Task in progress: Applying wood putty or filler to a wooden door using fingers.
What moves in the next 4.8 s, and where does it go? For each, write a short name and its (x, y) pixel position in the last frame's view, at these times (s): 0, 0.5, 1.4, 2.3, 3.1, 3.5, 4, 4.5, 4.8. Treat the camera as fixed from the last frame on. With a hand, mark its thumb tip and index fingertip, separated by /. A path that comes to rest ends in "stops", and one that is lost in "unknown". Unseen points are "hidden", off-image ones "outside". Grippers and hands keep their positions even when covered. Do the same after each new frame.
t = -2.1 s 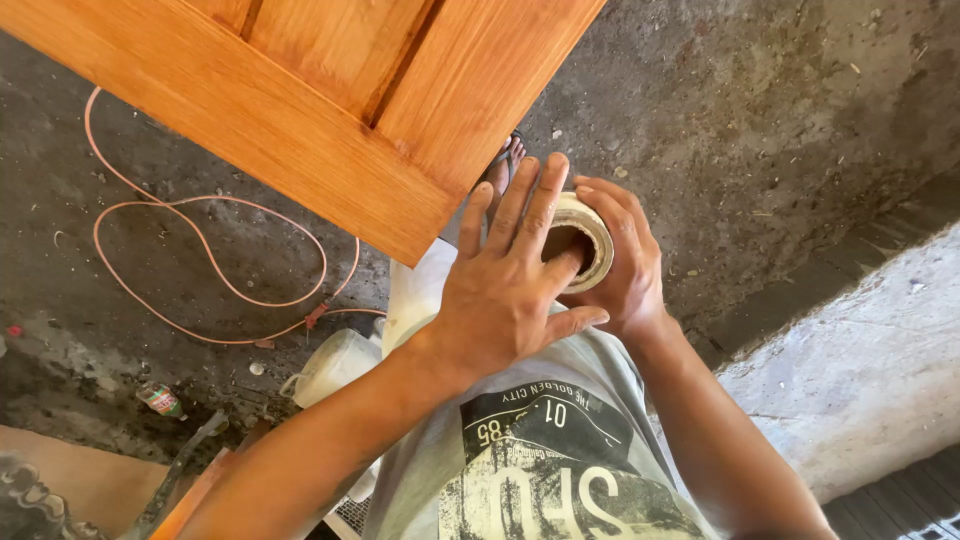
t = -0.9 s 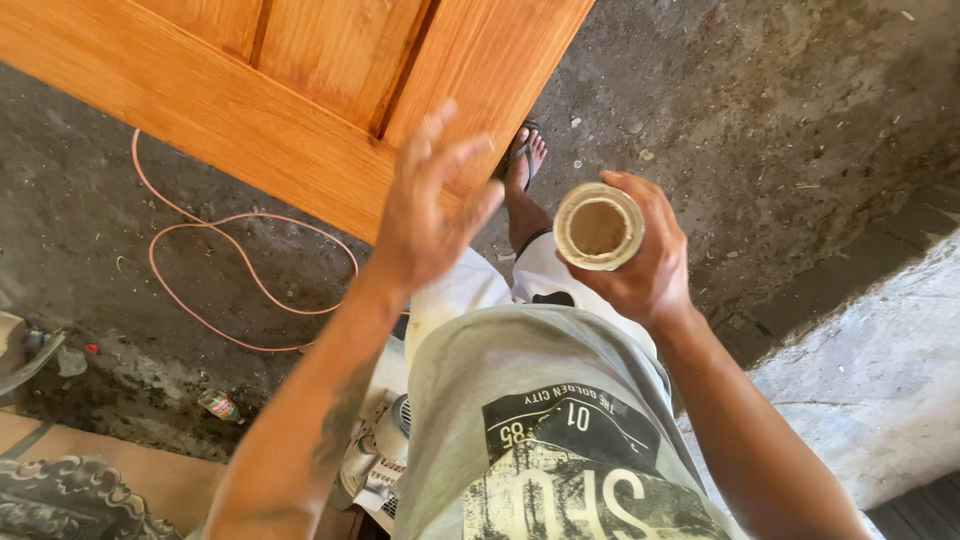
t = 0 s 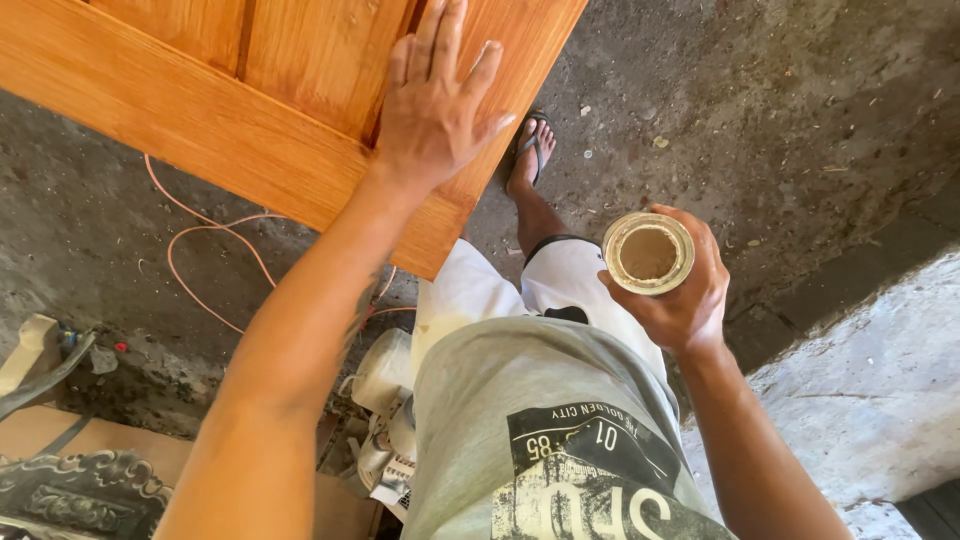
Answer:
small open can of wood putty: (648, 253) (653, 256) (633, 260) (593, 253) (588, 254) (584, 251) (619, 232) (683, 100) outside
left hand: (509, 114)/(495, 40) (507, 103)/(480, 29) (521, 190)/(492, 118) (610, 329)/(595, 261) (607, 309)/(576, 270) (605, 305)/(573, 274) (639, 291)/(606, 259) (701, 159)/(665, 105) outside
right hand: (605, 274)/(658, 216) (608, 276)/(663, 218) (591, 282)/(638, 223) (563, 276)/(601, 208) (570, 263)/(593, 214) (567, 261)/(591, 209) (598, 243)/(633, 188) (633, 131)/(715, 27) (674, 37)/outside

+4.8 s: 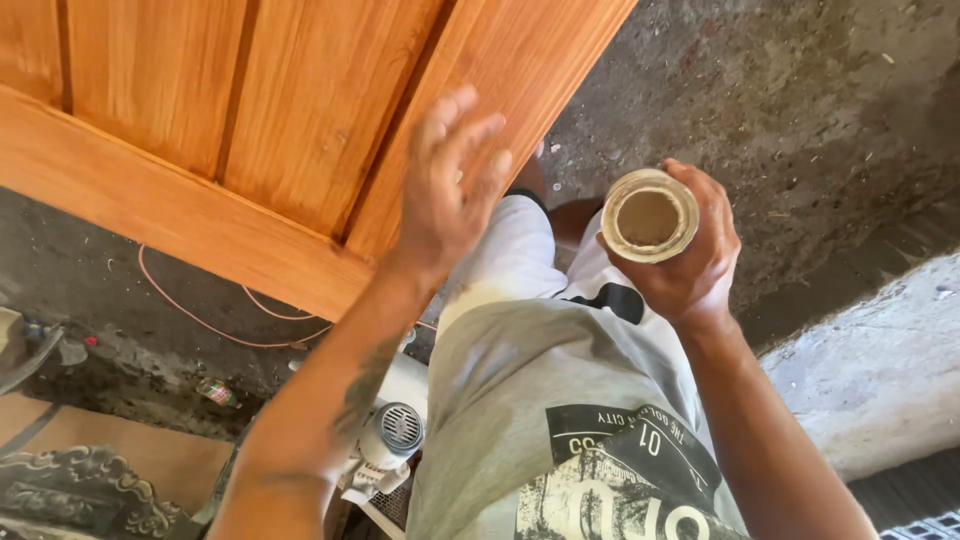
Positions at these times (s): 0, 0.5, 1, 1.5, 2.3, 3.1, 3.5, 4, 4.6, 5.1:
small open can of wood putty: (650, 216) (676, 208) (658, 203) (611, 207) (625, 195) (617, 199) (624, 196) (623, 185) (640, 174) (671, 183)
left hand: (507, 157)/(495, 122) (525, 122)/(522, 80) (625, 246)/(602, 168) (652, 265)/(610, 239) (494, 109)/(449, 49) (621, 259)/(593, 185) (659, 248)/(625, 214) (663, 235)/(622, 209) (665, 227)/(632, 178) (546, 55)/(546, 11)
right hand: (599, 236)/(669, 170) (629, 231)/(695, 161) (617, 228)/(678, 152) (588, 238)/(624, 158) (592, 219)/(639, 143) (590, 231)/(635, 149) (601, 219)/(644, 148) (602, 208)/(649, 132) (605, 206)/(668, 123) (631, 207)/(702, 134)

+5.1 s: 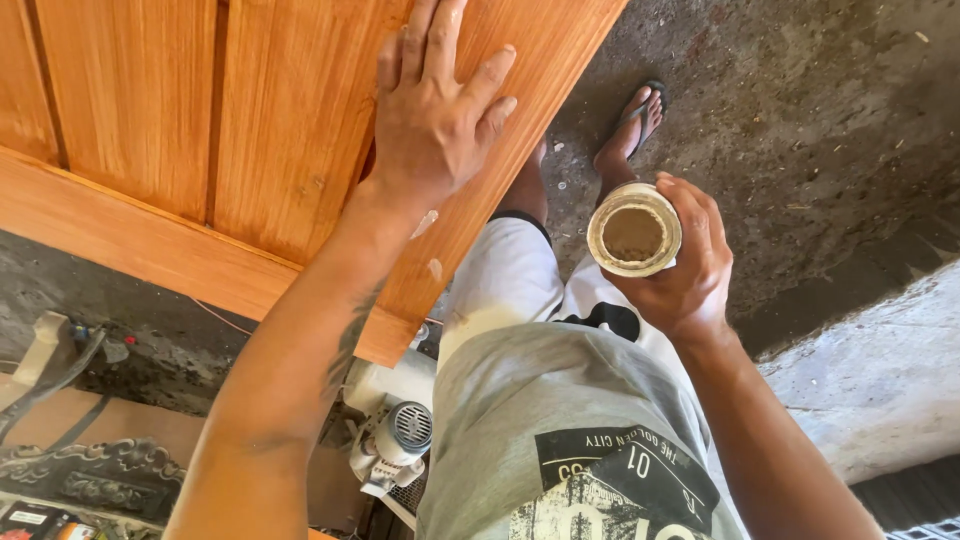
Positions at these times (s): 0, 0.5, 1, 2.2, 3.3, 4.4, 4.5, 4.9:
small open can of wood putty: (633, 231) (636, 238) (635, 237) (626, 233) (609, 214) (644, 219) (663, 223) (691, 240)
left hand: (505, 100)/(502, 56) (491, 150)/(478, 103) (532, 134)/(509, 56) (646, 305)/(604, 265) (613, 286)/(565, 248) (668, 299)/(635, 218) (682, 302)/(645, 232) (698, 308)/(662, 273)
right hand: (596, 252)/(661, 185) (600, 256)/(667, 191) (601, 255)/(667, 192) (597, 245)/(657, 184) (594, 231)/(640, 165) (597, 238)/(658, 163) (609, 244)/(675, 168) (639, 241)/(713, 176)

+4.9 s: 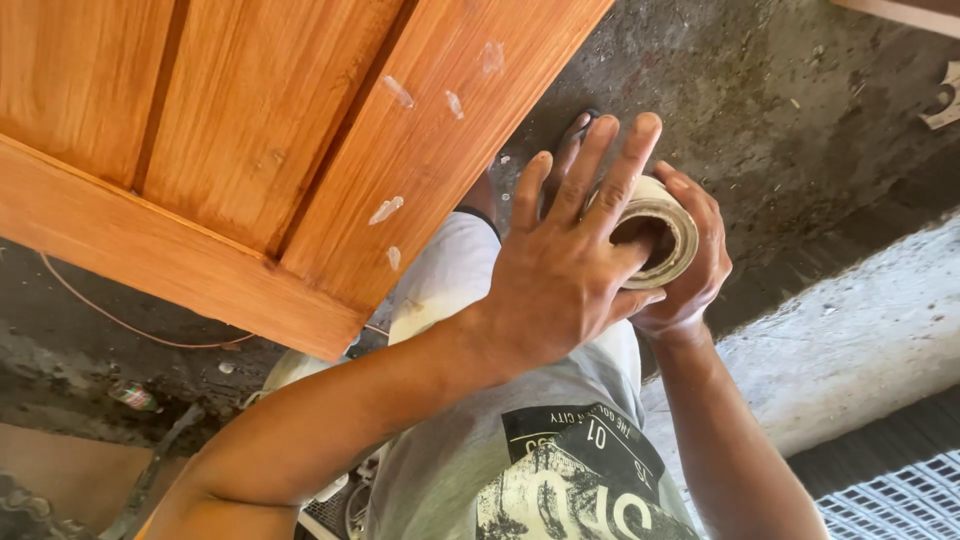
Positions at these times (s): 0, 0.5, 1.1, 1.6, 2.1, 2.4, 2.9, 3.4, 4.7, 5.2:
small open can of wood putty: (651, 233) (639, 231) (636, 216) (624, 215) (634, 219) (642, 226) (642, 225) (647, 230) (758, 139) (767, 127)
left hand: (653, 293)/(625, 261) (640, 295)/(621, 279) (640, 300)/(633, 246) (630, 304)/(619, 255) (541, 203)/(537, 162) (510, 123)/(496, 51) (522, 137)/(504, 68) (543, 79)/outside (592, 19)/outside (618, 47)/outside
right hand: (606, 233)/(671, 179) (611, 227)/(674, 179) (601, 222)/(679, 164) (580, 228)/(664, 166) (585, 231)/(671, 171) (600, 238)/(678, 180) (599, 237)/(677, 177) (601, 243)/(682, 185) (705, 170)/(788, 80) (711, 163)/(786, 70)

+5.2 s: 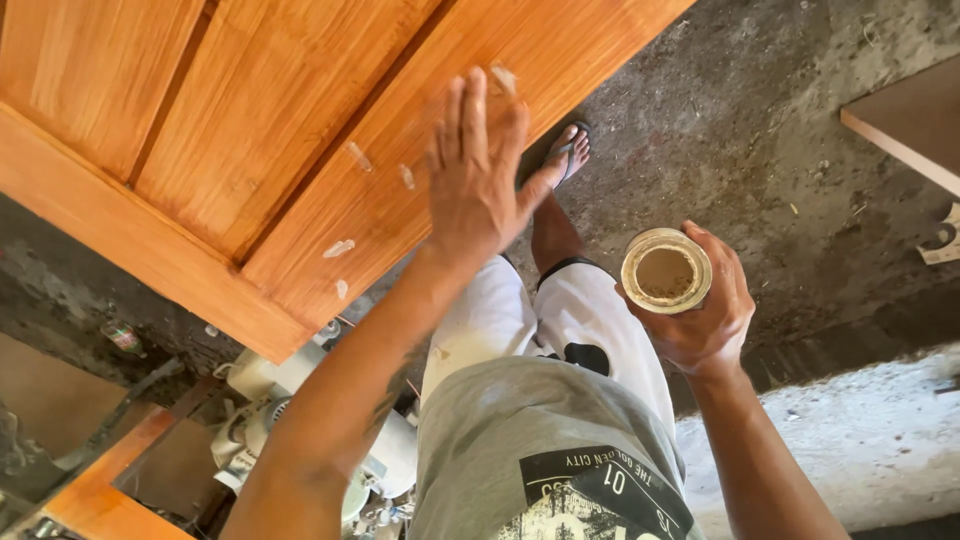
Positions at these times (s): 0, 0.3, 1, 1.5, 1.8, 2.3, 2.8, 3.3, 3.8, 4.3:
small open can of wood putty: (666, 272) (637, 266) (605, 272) (607, 266) (622, 260) (648, 216) (658, 108) outside (783, 106) outside
left hand: (558, 169)/(519, 90) (603, 318)/(579, 243) (631, 326)/(608, 293) (633, 312)/(610, 282) (651, 310)/(617, 288) (681, 263)/(644, 241) (682, 156)/(657, 124) (721, 23)/(668, 12) (874, 86)/(807, 111) outside
right hand: (618, 288)/(686, 229) (598, 286)/(658, 224) (593, 283)/(623, 229) (595, 274)/(627, 221) (613, 269)/(648, 217) (629, 230)/(678, 167) (649, 131)/(699, 47) outside outside outside

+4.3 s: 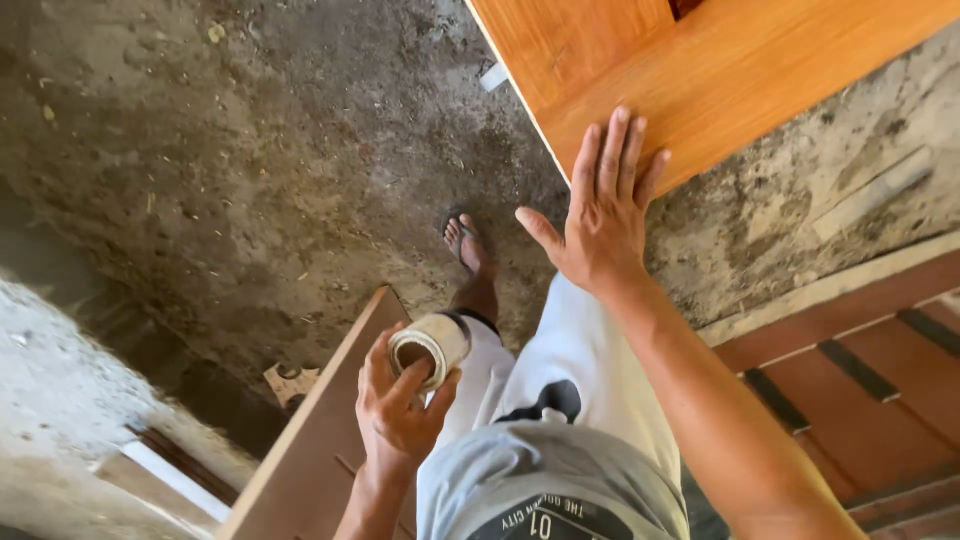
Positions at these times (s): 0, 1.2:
small open can of wood putty: (429, 349) (665, 104)
left hand: (454, 377)/(429, 360) (681, 167)/(667, 149)
right hand: (520, 213)/(601, 124) (638, 165)/(660, 58)

